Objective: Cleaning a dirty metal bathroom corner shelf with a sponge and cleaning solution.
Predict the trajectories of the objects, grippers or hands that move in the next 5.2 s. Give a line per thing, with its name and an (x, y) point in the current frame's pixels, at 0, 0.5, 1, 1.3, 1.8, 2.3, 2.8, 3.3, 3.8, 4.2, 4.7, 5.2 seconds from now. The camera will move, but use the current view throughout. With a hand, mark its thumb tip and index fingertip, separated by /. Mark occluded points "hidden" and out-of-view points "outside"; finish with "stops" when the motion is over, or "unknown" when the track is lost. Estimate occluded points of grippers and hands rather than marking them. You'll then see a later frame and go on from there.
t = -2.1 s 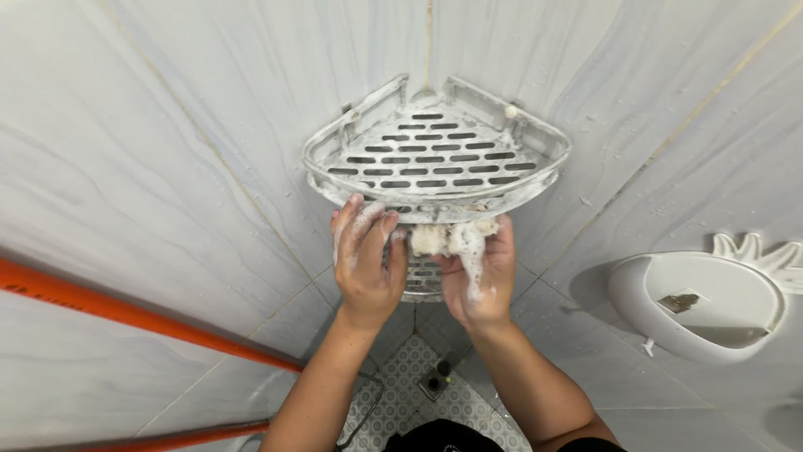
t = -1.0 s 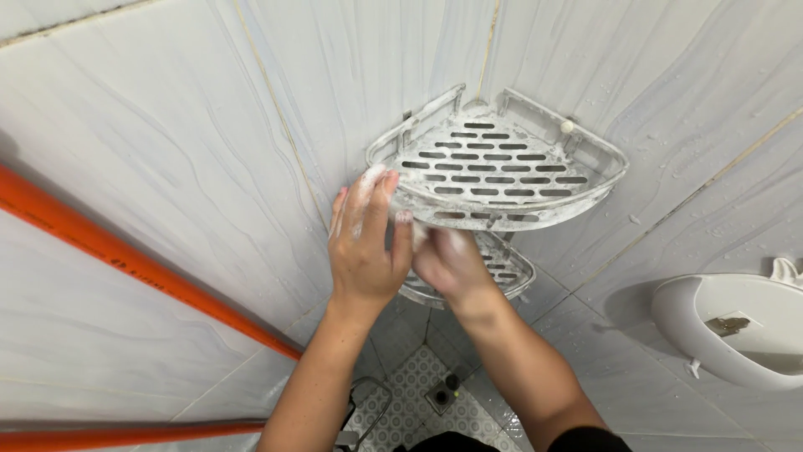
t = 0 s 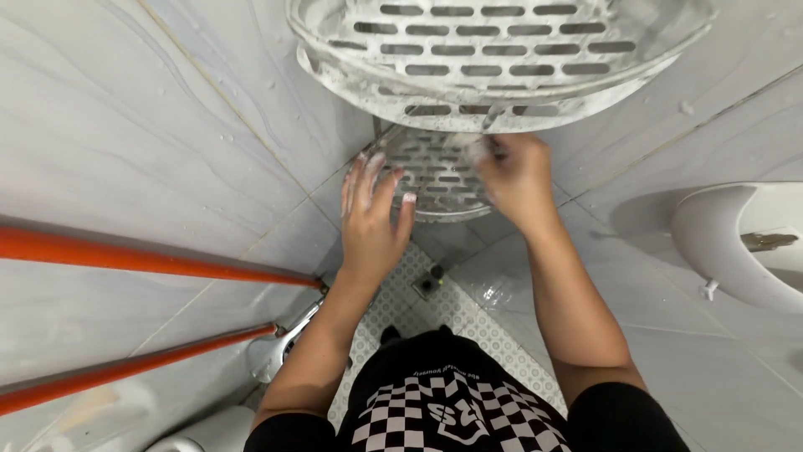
soapy off-white sponge: (478, 153) (419, 140) (427, 140) (474, 150) (432, 173) (411, 276) (365, 377) outside outside outside outside outside
left hand: (408, 199)/(397, 172) (399, 206)/(368, 185) (386, 218)/(362, 192) (384, 234)/(367, 206) (391, 252)/(381, 228) (378, 292)/(377, 269) (350, 388)/(352, 377) outside outside outside outside outside
right hand: (478, 149)/(477, 132) (441, 159)/(421, 139) (445, 148)/(434, 133) (502, 163)/(497, 158) (457, 184)/(439, 170) (439, 276)/(423, 257) (371, 364)/(361, 360) outside outside outside outside outside

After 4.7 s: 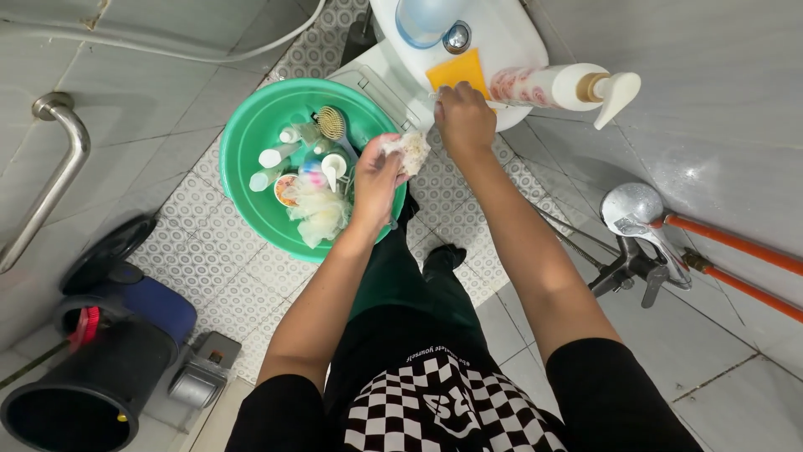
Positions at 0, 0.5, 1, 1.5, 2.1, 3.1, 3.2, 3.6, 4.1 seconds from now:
soapy off-white sponge: (409, 151) (411, 174) (596, 236) (704, 334) (605, 332) (336, 357) (317, 345) (264, 318) (268, 293)
white toothbrush: (467, 102) (452, 123) (627, 233) (683, 319) (606, 312) (386, 316) (368, 307) (314, 290) (321, 269)
left hand: (399, 153)/(399, 138) (399, 177)/(398, 161) (520, 212)/(527, 194) (610, 273)/(623, 252) (539, 277)/(557, 259) (353, 294)/(351, 276) (333, 289)/(329, 271) (292, 274)/(289, 254) (299, 253)/(301, 237)
right hand: (440, 106)/(443, 97) (444, 124)/(454, 113) (581, 221)/(590, 210) (625, 285)/(645, 272) (568, 280)/(574, 264) (378, 294)/(380, 278) (361, 286)/(362, 273) (317, 275)/(314, 257) (326, 259)/(324, 244)

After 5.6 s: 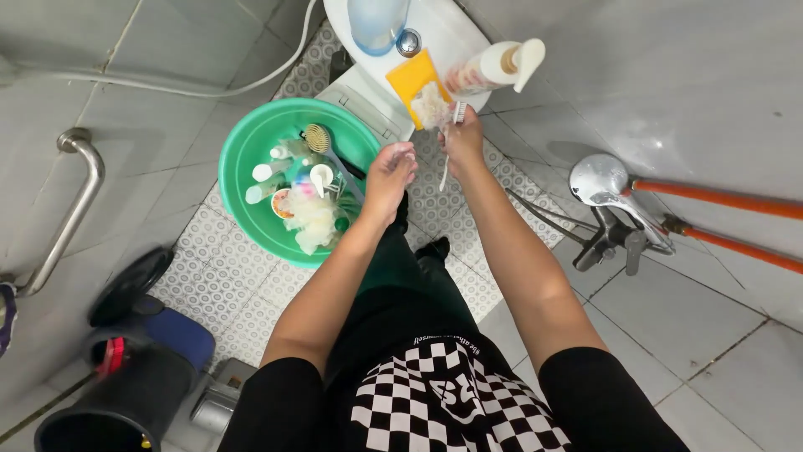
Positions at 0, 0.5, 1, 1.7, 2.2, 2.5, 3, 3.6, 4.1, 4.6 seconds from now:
soapy off-white sponge: (430, 105) (505, 83) stops
white toothbrush: (452, 144) (448, 143) (515, 230) (730, 413) outside outside outside outside outside outside
left hand: (411, 156)/(412, 147) (409, 162)/(411, 155) (507, 223)/(512, 204) (737, 402)/(747, 399) outside outside outside outside outside outside
right hand: (444, 122)/(449, 104) (441, 120)/(448, 103) (504, 232)/(509, 208) (722, 416)/(751, 394) (796, 392)/outside outside outside outside outside outside

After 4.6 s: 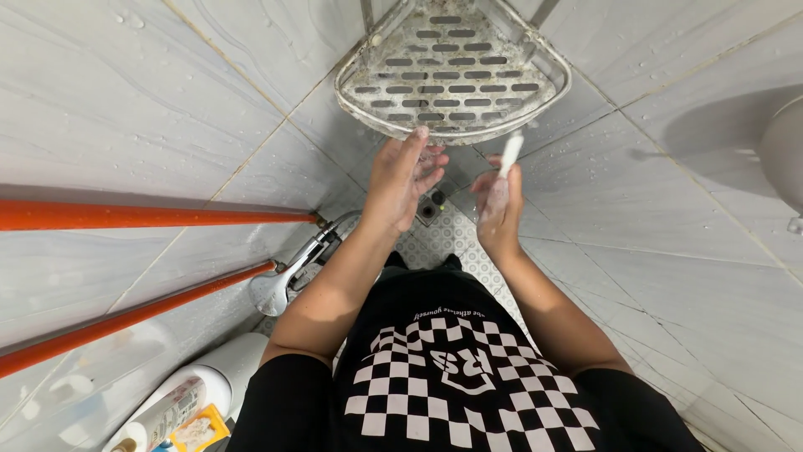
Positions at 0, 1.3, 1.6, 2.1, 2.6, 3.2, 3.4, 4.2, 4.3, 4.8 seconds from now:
white toothbrush: (506, 168) (488, 151) (490, 151) (464, 163) (495, 156) (538, 129) (534, 134) (493, 156) (481, 155) (472, 159)
left hand: (419, 131)/(427, 140) (426, 129)/(431, 135) (426, 127)/(430, 131) (430, 130)/(443, 133) (431, 129)/(447, 133) (427, 132)/(442, 138) (425, 133)/(438, 142) (429, 128)/(444, 133) stops
right hand: (496, 179)/(490, 164) (485, 172)/(485, 150) (487, 170)/(485, 152) (475, 177)/(463, 171) (513, 157)/(507, 151) (529, 150)/(521, 145) (528, 150)/(517, 151) (500, 164)/(491, 160) (498, 163)/(489, 158) (503, 160)/(497, 155)

